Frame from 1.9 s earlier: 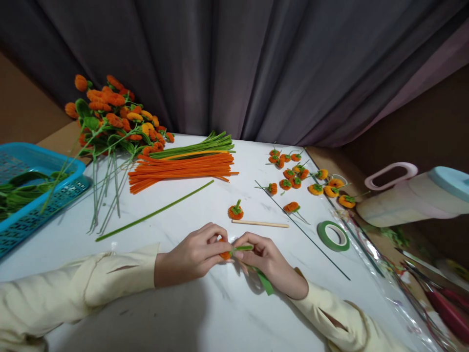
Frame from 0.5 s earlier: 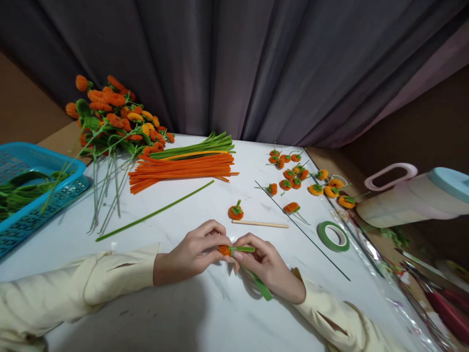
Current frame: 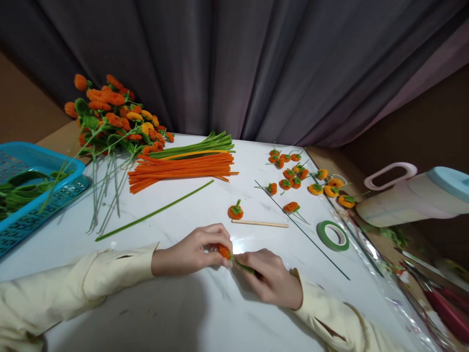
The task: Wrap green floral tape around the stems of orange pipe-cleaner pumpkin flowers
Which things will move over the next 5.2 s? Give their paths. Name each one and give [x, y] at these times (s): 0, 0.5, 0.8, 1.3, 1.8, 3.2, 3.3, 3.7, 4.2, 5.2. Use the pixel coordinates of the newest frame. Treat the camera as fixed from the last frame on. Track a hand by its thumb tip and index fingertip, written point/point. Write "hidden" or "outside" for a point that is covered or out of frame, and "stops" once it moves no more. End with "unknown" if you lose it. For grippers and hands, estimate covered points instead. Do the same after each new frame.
orange pipe-cleaner flower with green stem: [226, 253] [226, 253] [224, 254] [222, 263] [225, 253] [221, 258] [221, 257] [217, 272] [224, 261] [225, 252]
left hand: [229, 262]/[228, 262] [233, 265]/[230, 259] [235, 260]/[228, 257] [238, 255]/[223, 266] [226, 260]/[232, 259] [222, 267]/[226, 268] [223, 270]/[227, 271] [223, 265]/[224, 273] [232, 248]/[230, 261] [229, 251]/[241, 249]
right hand: [244, 266]/[232, 268] [248, 272]/[228, 265] [249, 272]/[229, 262] [245, 278]/[231, 268] [233, 260]/[233, 269] [233, 266]/[231, 274] [231, 266]/[231, 273] [231, 272]/[228, 275] [244, 264]/[234, 262] [234, 259]/[227, 258]

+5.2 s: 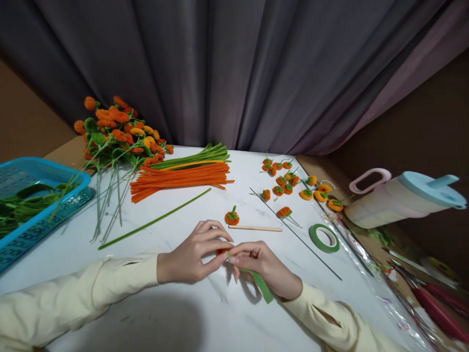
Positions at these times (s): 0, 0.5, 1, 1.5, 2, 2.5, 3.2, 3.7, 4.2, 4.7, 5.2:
thin green floral tape roll: [261, 286] [260, 285] [260, 289] [260, 284] [259, 286] [258, 287] [256, 287] [258, 288] [266, 281] [265, 274] [257, 278]
left hand: [226, 254]/[237, 251] [224, 254]/[235, 249] [222, 254]/[235, 253] [226, 248]/[232, 244] [229, 252]/[235, 260] [228, 252]/[231, 260] [229, 252]/[228, 257] [230, 246]/[229, 249] [226, 244]/[232, 240] [223, 255]/[232, 254] [219, 252]/[234, 251]
right hand: [230, 259]/[224, 260] [230, 259]/[224, 261] [228, 266]/[221, 263] [231, 251]/[219, 242] [230, 254]/[220, 236] [229, 254]/[218, 242] [229, 252]/[223, 258] [228, 258]/[229, 263] [236, 249]/[236, 255] [238, 243]/[241, 249] [233, 244]/[236, 253]

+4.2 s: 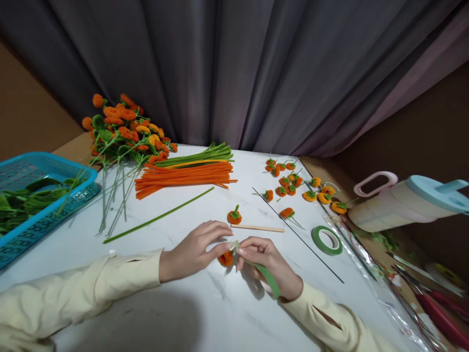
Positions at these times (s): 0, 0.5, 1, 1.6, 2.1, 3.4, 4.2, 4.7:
orange pipe-cleaner flower with green stem: [227, 257] [229, 248] [231, 248] [228, 247] [228, 251] [229, 254] stops
thin green floral tape roll: [268, 281] [267, 274] [258, 277] [260, 280] [260, 282] [257, 283] stops
left hand: [229, 243]/[234, 239] [225, 253]/[234, 253] [222, 250]/[236, 249] [218, 246]/[232, 252] [216, 250]/[235, 256] [234, 256]/[233, 254] stops

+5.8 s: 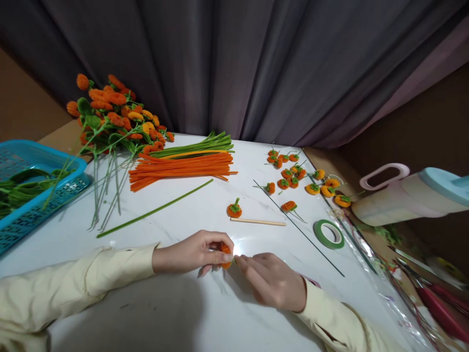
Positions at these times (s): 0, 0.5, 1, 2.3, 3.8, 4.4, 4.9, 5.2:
orange pipe-cleaner flower with green stem: [226, 255] [228, 255] [226, 265] [222, 253] [210, 233] [211, 242] [212, 244] [210, 233]
thin green floral tape roll: [262, 292] [264, 297] [266, 299] [252, 286] [255, 278] [255, 283] stops
left hand: [237, 257]/[230, 260] [230, 264]/[236, 254] [236, 265]/[230, 260] [225, 267]/[226, 262] [224, 236]/[225, 235] [222, 246]/[228, 257] [219, 250]/[224, 257] [221, 238]/[229, 239]
right hand: [250, 269]/[234, 264] [239, 261]/[242, 271] [236, 264]/[242, 273] [235, 264]/[230, 264] [235, 244]/[242, 232] [230, 252]/[240, 241] [229, 255]/[238, 244] [226, 259]/[231, 257]

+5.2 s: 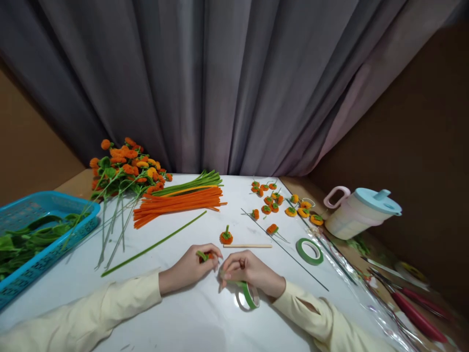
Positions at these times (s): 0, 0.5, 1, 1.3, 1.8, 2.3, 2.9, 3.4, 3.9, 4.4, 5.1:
orange pipe-cleaner flower with green stem: [206, 257] [221, 248] [218, 252] [217, 259] [220, 262] stops
thin green floral tape roll: [248, 294] [254, 287] [251, 282] [247, 283] [244, 283] [244, 285] [243, 286] [244, 281] [242, 282] [240, 288] [241, 287]
left hand: [216, 261]/[222, 262] [226, 253]/[225, 245] [226, 260]/[218, 249] [226, 270]/[218, 262] [223, 270]/[226, 260] [222, 272]/[227, 266] [221, 272]/[226, 269] [222, 271]/[223, 262] [223, 273]/[221, 260] [222, 275]/[225, 265] [224, 273]/[225, 265]
right hand: [220, 276]/[224, 276] [229, 264]/[228, 266] [229, 255]/[228, 264] [229, 261]/[228, 264] [225, 261]/[225, 266] [225, 258]/[225, 266] [226, 258]/[227, 267] [227, 259]/[228, 256] [225, 257]/[227, 260] [225, 263]/[224, 265] [226, 261]/[226, 265]

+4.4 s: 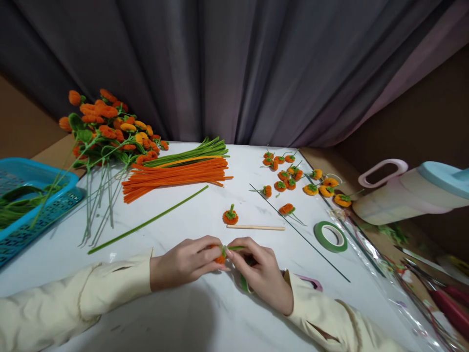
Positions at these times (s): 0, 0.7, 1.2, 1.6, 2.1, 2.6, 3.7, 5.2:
left hand: [222, 267]/[226, 255] [224, 265]/[227, 255] [226, 260]/[223, 254] [226, 261]/[223, 256] [228, 254]/[224, 252] [228, 256]/[223, 252] [222, 264]/[227, 262] [222, 267]/[223, 272]
right hand: [227, 251]/[226, 252] [228, 251]/[228, 253] [232, 255]/[227, 251] [238, 258]/[227, 257] [239, 262]/[227, 257] [238, 258]/[230, 258] [235, 268]/[228, 267] [235, 277]/[227, 267]

